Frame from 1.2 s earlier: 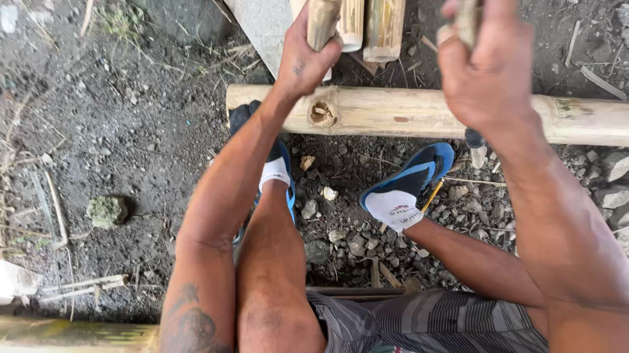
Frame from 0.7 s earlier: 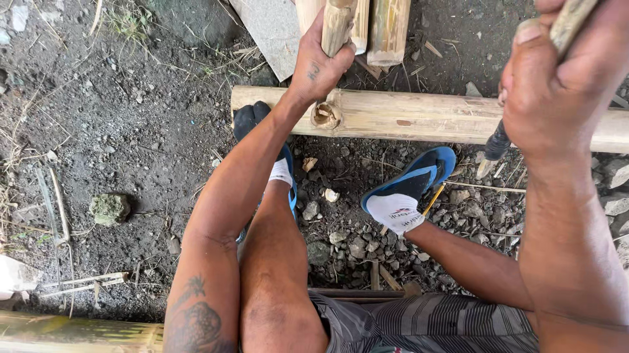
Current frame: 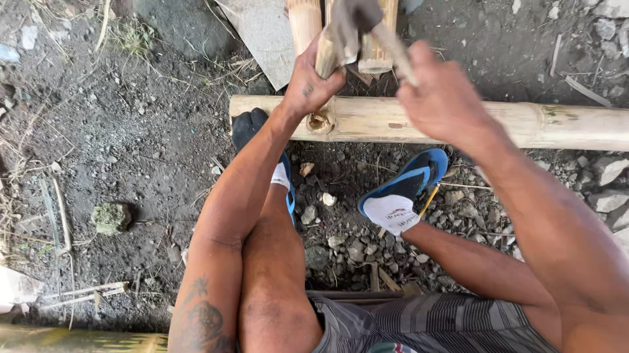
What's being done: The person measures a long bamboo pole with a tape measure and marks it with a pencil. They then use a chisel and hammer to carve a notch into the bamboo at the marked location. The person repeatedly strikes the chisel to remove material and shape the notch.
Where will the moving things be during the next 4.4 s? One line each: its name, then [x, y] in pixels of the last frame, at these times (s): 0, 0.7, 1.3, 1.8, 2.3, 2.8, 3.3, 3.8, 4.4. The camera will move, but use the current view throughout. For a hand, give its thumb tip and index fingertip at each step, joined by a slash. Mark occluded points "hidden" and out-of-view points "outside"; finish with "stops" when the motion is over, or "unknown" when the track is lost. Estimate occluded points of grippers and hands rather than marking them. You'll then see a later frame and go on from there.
claw hammer with wooden handle: [391, 49] [478, 21] [528, 28] [421, 92] [556, 81] [557, 64] [379, 115] [430, 107] [366, 103]
wooden-handled chisel: [325, 67] [325, 71] [326, 78] [344, 97] [326, 76] [319, 84] [340, 125] [314, 80] [311, 100]
left hand: [342, 69]/[340, 30] [340, 81]/[339, 52] [339, 89]/[340, 65] [361, 115]/[362, 88] [341, 82]/[338, 47] [333, 91]/[333, 68] [346, 133]/[349, 106] [335, 87]/[325, 63] [333, 106]/[321, 77]
right hand: [407, 82]/[414, 66] [461, 47]/[470, 37] [488, 41]/[500, 18] [411, 120]/[414, 114] [514, 78]/[529, 68] [510, 51]/[520, 34] [378, 136]/[385, 124] [417, 132]/[421, 132] [379, 131]/[388, 114]

